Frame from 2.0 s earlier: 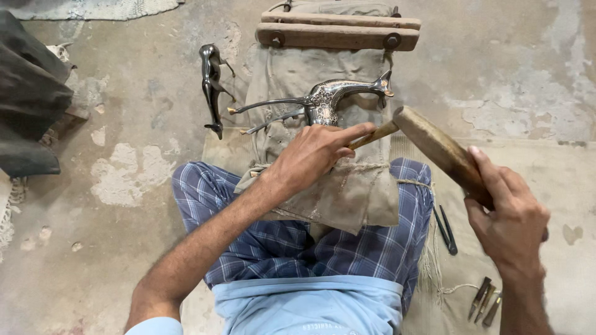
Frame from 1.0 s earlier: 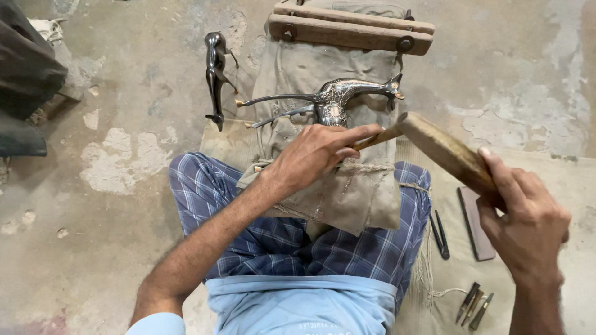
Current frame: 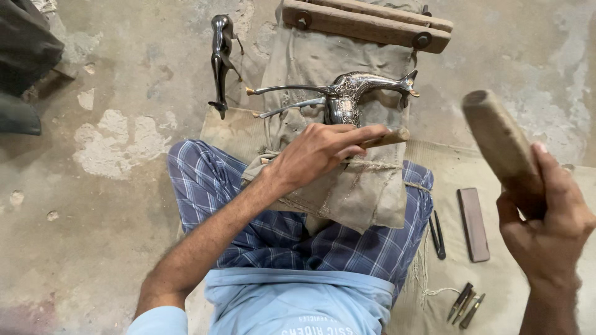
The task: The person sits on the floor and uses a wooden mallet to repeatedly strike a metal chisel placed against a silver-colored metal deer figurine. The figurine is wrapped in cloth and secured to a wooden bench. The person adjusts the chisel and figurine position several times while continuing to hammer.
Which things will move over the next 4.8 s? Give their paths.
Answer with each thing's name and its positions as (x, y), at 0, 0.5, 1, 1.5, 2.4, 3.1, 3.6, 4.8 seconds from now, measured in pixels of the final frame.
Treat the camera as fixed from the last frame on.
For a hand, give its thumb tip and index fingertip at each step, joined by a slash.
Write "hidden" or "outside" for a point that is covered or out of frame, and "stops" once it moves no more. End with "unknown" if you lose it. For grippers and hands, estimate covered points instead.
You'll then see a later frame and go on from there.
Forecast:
wooden mallet: (512, 160) (495, 166) (488, 162) (483, 163) (505, 148) (513, 128) (515, 122) (493, 122)
wooden-handled chisel: (380, 140) (378, 137) (375, 135) (374, 134) (370, 131) (369, 128) (366, 127) (362, 126)
left hand: (361, 155)/(384, 128) (361, 154)/(383, 124) (360, 154)/(379, 122) (360, 154)/(377, 120) (357, 152)/(373, 116) (354, 155)/(367, 115) (353, 152)/(362, 112) (352, 151)/(358, 113)
right hand: (513, 186)/(541, 153) (512, 185)/(525, 146) (511, 186)/(519, 144) (513, 182)/(510, 143) (512, 179)/(536, 133) (509, 166)/(536, 118) (512, 160)/(527, 104) (507, 158)/(512, 102)

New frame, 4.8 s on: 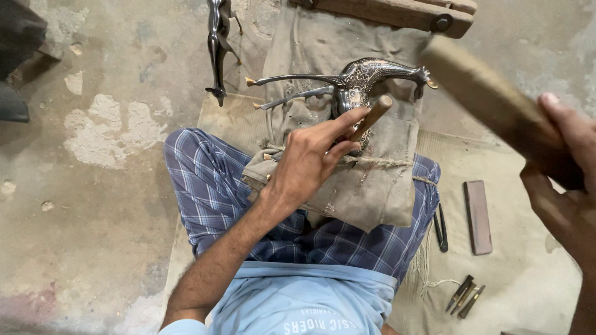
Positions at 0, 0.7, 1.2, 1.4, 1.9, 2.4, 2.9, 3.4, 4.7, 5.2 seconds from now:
wooden mallet: (517, 121) (482, 142) (382, 139) (378, 139) (402, 82) (523, 156) (505, 108) (483, 135) (483, 124) (487, 119)
wooden-handled chisel: (369, 120) (344, 123) (299, 129) (301, 130) (315, 133) (351, 128) (367, 125) (361, 125) stops
engraved silver deer figurine: (353, 93) (353, 93) (362, 94) (360, 95) (360, 104) (355, 99) stops
twisted rope: (384, 161) (384, 161) (360, 165) (357, 165) (365, 126) (390, 146) stops
left hand: (356, 147)/(366, 106) (345, 145)/(343, 106) (318, 145)/(293, 115) (318, 145)/(294, 116) (328, 155)/(313, 121) (352, 159)/(347, 116) (356, 153)/(362, 109) (355, 153)/(357, 108) (349, 152)/(355, 108) (346, 153)/(356, 110)
right hand: (527, 160)/(543, 101) (503, 172)/(509, 122) (393, 162)/(397, 131) (381, 174)/(391, 139) (390, 128)/(402, 96) (422, 175)/(446, 161) (482, 159)/(523, 110) (513, 166)/(519, 102) (501, 160)/(511, 95) (497, 170)/(502, 99)

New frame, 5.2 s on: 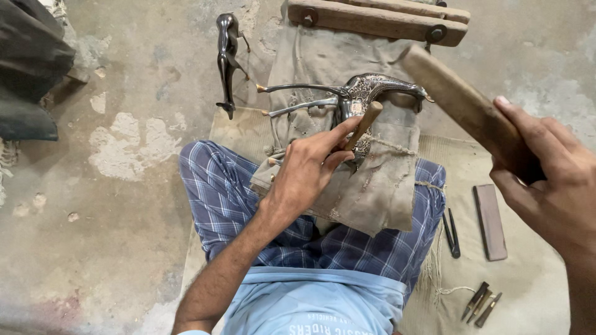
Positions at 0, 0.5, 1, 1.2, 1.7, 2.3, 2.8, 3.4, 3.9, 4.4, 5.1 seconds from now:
wooden mallet: (484, 121) (476, 124) (465, 138) (463, 138) (462, 139) (480, 123) (488, 122) (487, 126) (479, 141) (449, 178) (398, 138)
wooden-handled chisel: (362, 128) (363, 129) (362, 131) (360, 133) (360, 136) (358, 133) (359, 139) (358, 140) (358, 142) (356, 154) (308, 124)
engraved silver deer figurine: (354, 105) (354, 105) (354, 105) (354, 105) (354, 105) (354, 105) (354, 105) (354, 105) (354, 105) (354, 105) (358, 119)
twisted rope: (388, 144) (388, 144) (388, 144) (388, 144) (388, 144) (388, 144) (388, 144) (388, 144) (388, 144) (388, 144) (358, 138)
left hand: (350, 157)/(357, 115) (349, 157)/(358, 114) (347, 159)/(356, 117) (346, 160)/(354, 119) (346, 163)/(355, 120) (341, 166)/(352, 121) (341, 168)/(353, 126) (338, 171)/(353, 128) (339, 174)/(355, 129) (337, 179)/(359, 139) (332, 157)/(312, 116)
right hand: (497, 170)/(497, 101) (498, 170)/(489, 107) (497, 169)/(489, 104) (494, 173)/(486, 107) (492, 173)/(480, 111) (487, 179)/(487, 108) (488, 170)/(499, 105) (485, 182)/(494, 113) (482, 195)/(487, 127) (471, 214)/(476, 159) (397, 170)/(394, 123)

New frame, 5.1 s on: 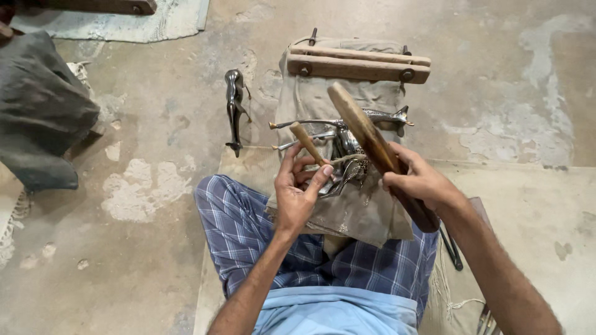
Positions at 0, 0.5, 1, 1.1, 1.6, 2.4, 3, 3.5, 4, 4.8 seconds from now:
wooden mallet: (382, 156) (396, 173) (407, 219) (427, 216) (495, 221) (478, 176) (483, 171) (471, 171) (476, 179) (469, 194)
wooden-handled chisel: (309, 145) (344, 185) (321, 162) (309, 149) (370, 132) (385, 149) (383, 150) (385, 151) (387, 155) (386, 158)
engraved silver deer figurine: (348, 140) (352, 143) (360, 138) (363, 138) (373, 118) stops
twisted rope: (349, 158) (356, 159) (362, 202) (365, 196) (367, 198) (371, 194) stops
left hand: (331, 170)/(312, 139) (355, 204)/(344, 173) (338, 184)/(328, 155) (325, 173)/(317, 143) (366, 157)/(374, 115) (369, 167)/(387, 137) (367, 167)/(387, 138) (368, 168)/(389, 138) (368, 169)/(393, 144) (368, 171)/(391, 146)
right hand: (384, 181)/(377, 145) (395, 195)/(391, 155) (401, 242)/(394, 197) (418, 243)/(415, 197) (408, 220)/(421, 208) (469, 197)/(491, 159) (489, 199)/(501, 152) (486, 209)/(487, 158) (480, 211)/(488, 164) (474, 213)/(485, 170)

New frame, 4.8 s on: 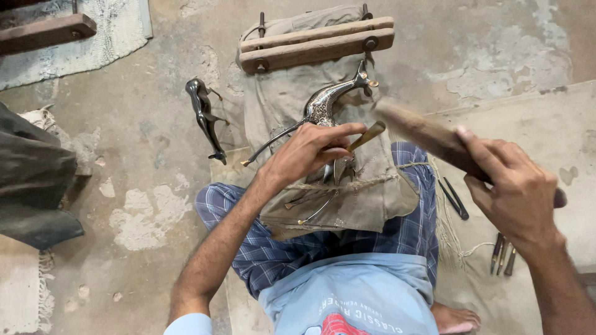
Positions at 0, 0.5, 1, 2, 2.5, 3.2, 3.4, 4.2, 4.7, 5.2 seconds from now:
wooden mallet: (461, 154) (462, 152) (459, 156) (453, 156) (451, 157) (447, 155) (444, 156) (447, 152) (450, 148) (453, 145)
right hand: (472, 170)/(471, 126) (470, 173)/(469, 127) (466, 176)/(462, 137) (456, 175)/(460, 134) (460, 175)/(461, 134) (454, 174)/(457, 131) (451, 173)/(455, 130) (450, 173)/(455, 130) (446, 173)/(459, 127) (445, 176)/(457, 131)

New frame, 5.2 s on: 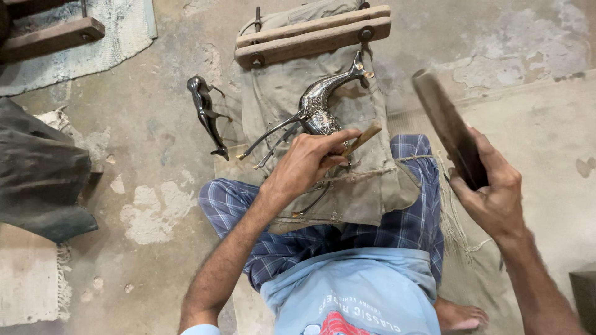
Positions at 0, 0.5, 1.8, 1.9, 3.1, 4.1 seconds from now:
wooden mallet: (460, 144) (459, 143) (449, 156) (454, 150) (416, 170) (425, 158)
wooden-handled chisel: (360, 140) (361, 141) (359, 142) (360, 144) (339, 147) (338, 146)
twisted rope: (359, 175) (359, 175) (359, 175) (359, 175) (359, 175) (367, 160)
left hand: (347, 163)/(358, 127) (348, 165)/(359, 129) (346, 166)/(357, 130) (347, 166)/(359, 132) (339, 175)/(338, 137) (338, 174)/(336, 136)
right hand: (453, 176)/(464, 129) (451, 180)/(458, 132) (454, 177)/(459, 132) (450, 181)/(453, 136) (414, 201)/(411, 161) (412, 192)/(421, 147)

